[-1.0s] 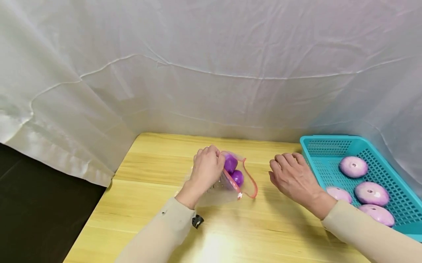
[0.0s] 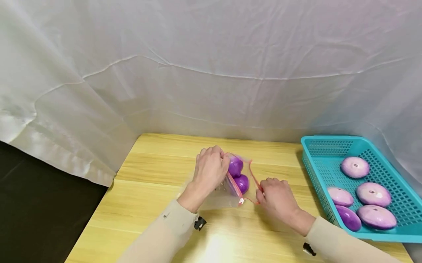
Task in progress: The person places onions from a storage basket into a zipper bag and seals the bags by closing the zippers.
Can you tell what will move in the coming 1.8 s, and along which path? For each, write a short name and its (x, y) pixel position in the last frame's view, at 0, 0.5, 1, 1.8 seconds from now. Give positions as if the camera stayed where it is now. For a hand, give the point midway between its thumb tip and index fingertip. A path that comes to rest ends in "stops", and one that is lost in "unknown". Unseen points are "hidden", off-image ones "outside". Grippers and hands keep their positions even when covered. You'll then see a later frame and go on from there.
clear zipper bag with red seal: (229, 186) (248, 174) (238, 174) (236, 181)
left hand: (225, 158) (214, 160) (210, 153) (210, 157)
right hand: (262, 190) (279, 146) (276, 146) (275, 157)

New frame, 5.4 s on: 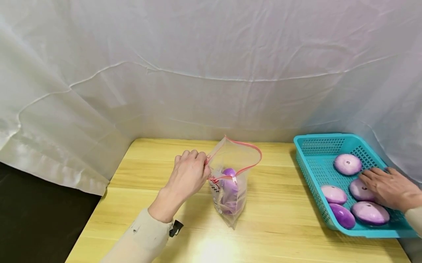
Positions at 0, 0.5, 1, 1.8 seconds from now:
pale purple onion: (362, 190) (361, 188) (359, 183) (352, 172)
right hand: (367, 185) (365, 186) (368, 185) (356, 173)

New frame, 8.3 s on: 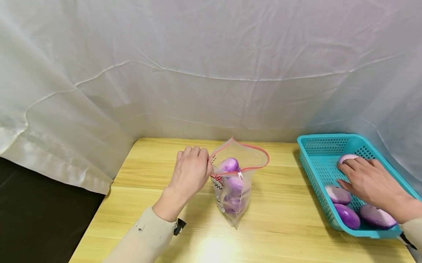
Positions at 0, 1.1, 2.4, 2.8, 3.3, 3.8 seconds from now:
pale purple onion: (338, 195) (338, 195) (333, 189) (342, 186) (342, 184) (341, 165)
right hand: (341, 177) (341, 186) (334, 191) (348, 190) (345, 188) (345, 168)

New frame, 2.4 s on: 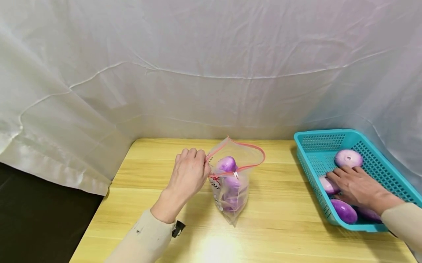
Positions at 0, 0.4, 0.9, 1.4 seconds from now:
pale purple onion: (330, 185) (338, 182) (338, 180) (336, 161)
right hand: (331, 187) (345, 186) (341, 183) (341, 164)

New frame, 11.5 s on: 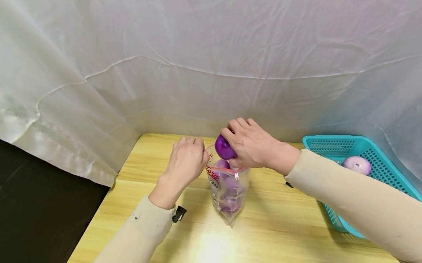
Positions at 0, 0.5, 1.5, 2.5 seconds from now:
dark purple onion: (226, 147) (223, 157) (221, 183) (220, 185)
right hand: (229, 148) (226, 159) (236, 156) (281, 153)

